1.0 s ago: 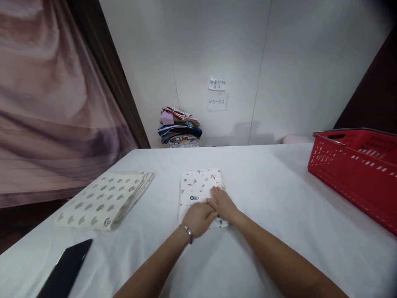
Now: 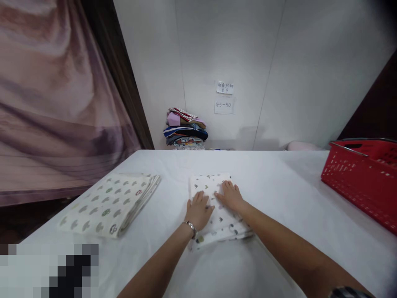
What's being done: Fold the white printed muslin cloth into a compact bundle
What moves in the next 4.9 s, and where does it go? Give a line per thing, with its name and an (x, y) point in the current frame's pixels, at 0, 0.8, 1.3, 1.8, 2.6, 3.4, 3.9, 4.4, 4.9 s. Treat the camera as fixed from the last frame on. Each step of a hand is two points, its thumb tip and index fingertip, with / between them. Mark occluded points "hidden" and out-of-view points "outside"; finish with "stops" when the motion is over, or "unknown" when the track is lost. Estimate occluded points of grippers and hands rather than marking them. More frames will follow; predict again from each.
left hand: (212, 205)/(208, 195) (210, 190)/(205, 183) (243, 228)/(236, 210) (248, 216)/(241, 213) (240, 203)/(238, 208) (248, 205)/(241, 208) (259, 217)/(247, 212) (262, 233)/(256, 222) (241, 192)/(235, 196)
right hand: (215, 193)/(221, 182) (218, 183)/(222, 175) (254, 199)/(249, 196) (250, 210)/(249, 211) (245, 206)/(244, 208) (248, 210)/(244, 209) (250, 203)/(246, 200) (249, 209)/(242, 208) (250, 214)/(245, 215)

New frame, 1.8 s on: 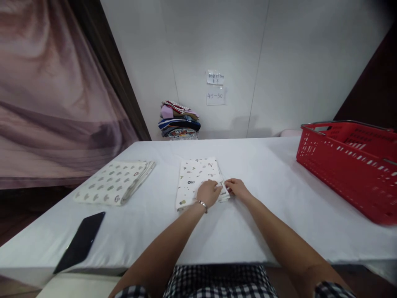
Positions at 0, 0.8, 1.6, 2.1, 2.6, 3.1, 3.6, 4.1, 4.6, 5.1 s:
left hand: (222, 187)/(218, 186) (219, 179)/(217, 183) (225, 180)/(220, 183) (231, 188)/(224, 185) (231, 198)/(228, 191) (221, 171)/(216, 175) (216, 173)/(214, 173) (218, 168)/(217, 171) (224, 173)/(219, 167) (205, 178)/(202, 172)
right hand: (225, 183)/(225, 184) (222, 181)/(222, 183) (226, 184)/(222, 184) (227, 178)/(224, 177) (223, 182)/(219, 182) (224, 185)/(220, 187) (224, 186)/(222, 188) (223, 186)/(222, 188) (222, 187)/(221, 191) (223, 188)/(223, 192)

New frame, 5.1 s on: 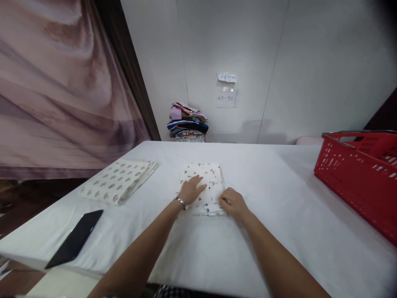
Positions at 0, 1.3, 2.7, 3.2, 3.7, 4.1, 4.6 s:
left hand: (204, 186)/(202, 178) (175, 219)/(177, 206) (211, 210)/(212, 205) (213, 208)/(215, 203) (217, 216)/(220, 206) (218, 210)/(220, 206) (218, 213)/(220, 210)
right hand: (222, 199)/(222, 205) (222, 202)/(221, 206) (220, 212)/(217, 202) (224, 205)/(220, 205) (224, 214)/(220, 209) (227, 208)/(222, 207) (227, 209)/(222, 210)

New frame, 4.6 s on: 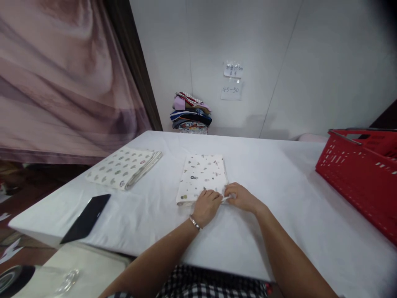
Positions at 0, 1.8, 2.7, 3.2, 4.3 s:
white muslin cloth with small prints: (202, 177) (203, 179) (203, 181) (232, 148) (213, 181)
left hand: (221, 201)/(223, 199) (189, 180)/(187, 172) (187, 179)/(186, 172) (184, 176)/(184, 172) (181, 173)/(185, 180)

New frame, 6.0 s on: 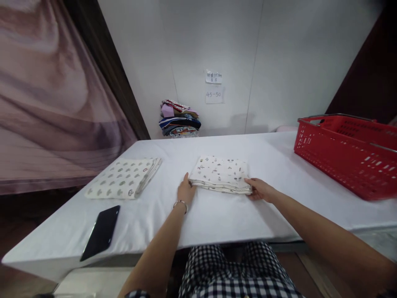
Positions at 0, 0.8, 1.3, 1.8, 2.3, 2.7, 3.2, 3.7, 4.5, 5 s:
left hand: (195, 185)/(187, 173) (188, 185)/(185, 174) (188, 186)/(190, 178) (187, 187)/(188, 178) (203, 185)/(201, 176) (203, 186)/(200, 177) (210, 171)/(206, 167) (209, 175)/(204, 169) (210, 175)/(204, 169) (203, 170)/(198, 168)
right hand: (244, 179)/(246, 181) (243, 185)/(249, 178) (220, 185)/(216, 172) (215, 196)/(209, 183) (214, 198)/(209, 183) (229, 178)/(232, 170) (226, 169)/(230, 161) (228, 169)/(233, 163) (226, 177)/(226, 172) (248, 183)/(253, 177)

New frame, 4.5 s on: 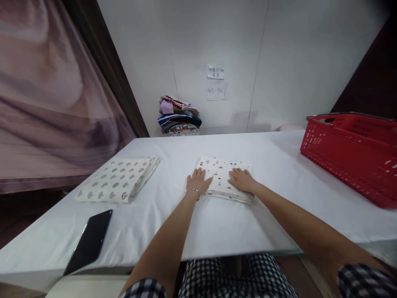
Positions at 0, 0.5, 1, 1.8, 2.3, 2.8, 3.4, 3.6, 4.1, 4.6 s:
white muslin cloth with small prints: (224, 178) (223, 178) (222, 177) (232, 188) stops
left hand: (211, 177)/(205, 171) (203, 172)/(199, 169) (200, 177)/(194, 179) (210, 185)/(205, 182) (203, 174)/(203, 168) (201, 170)/(205, 167) (199, 165)/(199, 162) (221, 172)/(217, 163) (225, 183)/(219, 173) (226, 183)/(219, 174)
right hand: (229, 180)/(228, 174) (253, 187)/(258, 180) (249, 182)/(252, 177) (236, 176)/(235, 166) (239, 179)/(240, 170) (239, 179)/(239, 171) (239, 179)/(239, 171) (239, 179)/(239, 171) (238, 171)/(239, 162) (242, 171)/(243, 164)

